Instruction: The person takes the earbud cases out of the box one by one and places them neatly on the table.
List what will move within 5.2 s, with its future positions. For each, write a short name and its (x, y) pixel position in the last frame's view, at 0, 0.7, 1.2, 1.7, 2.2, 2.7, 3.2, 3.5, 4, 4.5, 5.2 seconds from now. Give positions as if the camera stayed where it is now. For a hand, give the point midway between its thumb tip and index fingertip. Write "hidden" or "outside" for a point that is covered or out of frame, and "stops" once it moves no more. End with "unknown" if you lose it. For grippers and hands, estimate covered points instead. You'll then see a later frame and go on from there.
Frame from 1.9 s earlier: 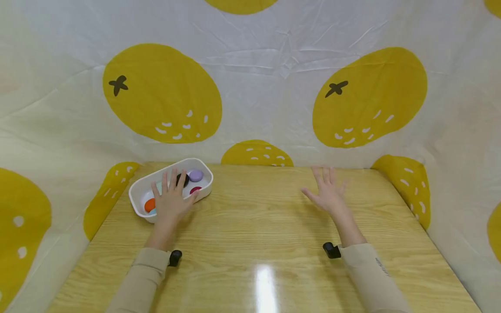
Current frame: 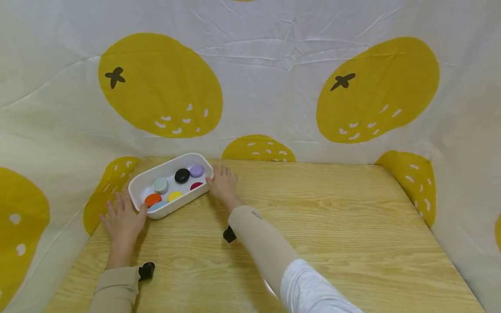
white plastic box: (171, 185) (175, 186) (182, 191) (193, 199) (197, 204) (197, 204) (198, 207) (202, 218) (208, 231) (211, 237) (212, 237)
black earbud case: (182, 176) (187, 177) (196, 183) (208, 191) (213, 196) (213, 197) (215, 201) (219, 210) (225, 223) (229, 228) (229, 228)
lavender earbud case: (196, 170) (201, 173) (211, 180) (223, 192) (229, 198) (229, 199) (231, 204) (236, 213) (242, 227) (247, 231) (247, 231)
magenta earbud case: (196, 185) (200, 189) (205, 199) (214, 211) (218, 218) (218, 219) (219, 224) (222, 236) (228, 252) (233, 258) (233, 258)
yellow earbud case: (175, 197) (176, 198) (182, 204) (190, 213) (193, 218) (193, 219) (194, 222) (196, 232) (201, 248) (205, 253) (205, 253)
mint green earbud case: (160, 184) (165, 184) (174, 187) (184, 193) (190, 197) (190, 197) (193, 200) (196, 208) (201, 220) (204, 225) (204, 225)
orange earbud case: (153, 200) (155, 199) (161, 202) (170, 206) (174, 209) (175, 210) (177, 212) (179, 219) (183, 232) (186, 239) (186, 239)
left hand: (130, 198) (133, 197) (141, 197) (151, 201) (156, 203) (156, 201) (157, 203) (159, 211) (164, 225) (167, 230) (166, 230)
right hand: (208, 171) (209, 174) (216, 183) (226, 198) (232, 204) (235, 193) (240, 198) (244, 210) unknown

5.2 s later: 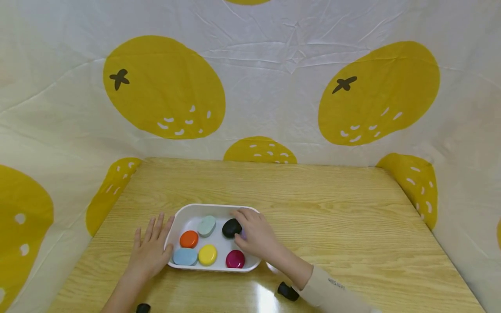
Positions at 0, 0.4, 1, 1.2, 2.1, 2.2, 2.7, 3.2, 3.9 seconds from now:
black earbud case: (232, 229) (229, 230) (227, 229) (227, 229) (268, 201) (273, 201) (281, 205) stops
right hand: (232, 226) (218, 230) (222, 235) (222, 235) (262, 202) (268, 202) (275, 207) (275, 206) (239, 220)

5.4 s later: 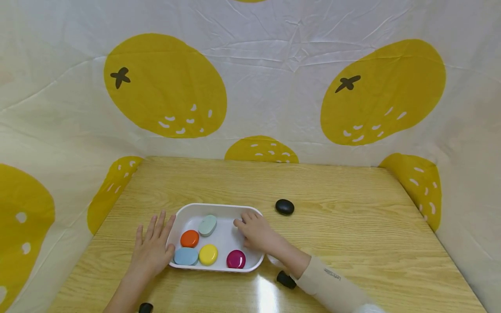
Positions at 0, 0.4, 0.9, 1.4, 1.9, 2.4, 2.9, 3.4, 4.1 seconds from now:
lavender earbud case: hidden (269, 205) (304, 206) (305, 211) stops
magenta earbud case: (236, 259) (236, 259) (236, 259) (236, 259) (236, 259) (236, 259) (236, 259) (235, 262) (255, 216)
right hand: (240, 235) (264, 207) (299, 207) (303, 213) (291, 202) (244, 227) (227, 267) (228, 271) (250, 223)

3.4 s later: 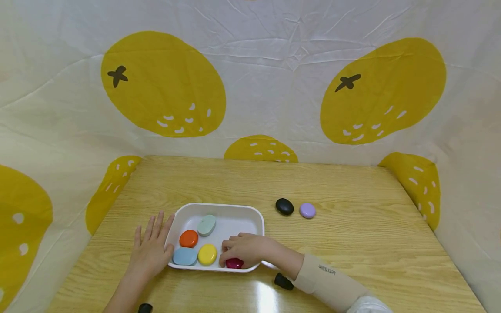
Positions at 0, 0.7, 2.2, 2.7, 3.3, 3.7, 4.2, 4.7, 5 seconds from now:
magenta earbud case: (234, 262) (255, 216) (328, 210) stops
yellow earbud case: (207, 254) (207, 254) (207, 254) (207, 254) (207, 254) (207, 254) (205, 257) (210, 249) (232, 224)
right hand: (227, 271) (249, 223) (324, 206) (276, 200) (206, 251) (197, 266) (197, 265) (205, 255) (225, 229)

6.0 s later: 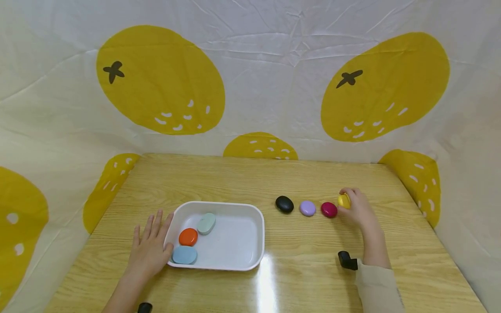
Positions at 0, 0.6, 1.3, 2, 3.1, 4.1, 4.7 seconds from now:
yellow earbud case: (344, 201) (349, 209) stops
mint green earbud case: (206, 223) (206, 223) (206, 223) (206, 223) (205, 227) (269, 211) (286, 227)
right hand: (341, 202) (348, 211) (315, 191) (220, 219) (203, 231) (263, 214) (282, 228)

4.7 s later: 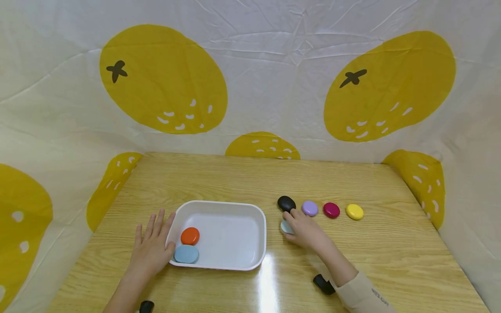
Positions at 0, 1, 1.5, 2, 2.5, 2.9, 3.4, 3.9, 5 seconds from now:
orange earbud case: (190, 237) (190, 237) (190, 237) (190, 237) (190, 237) (198, 216) (254, 202) (307, 213) (315, 229)
right hand: (284, 228) (237, 211) (199, 226) (187, 237) (186, 239) (195, 220) (251, 205) (305, 215) (312, 227)

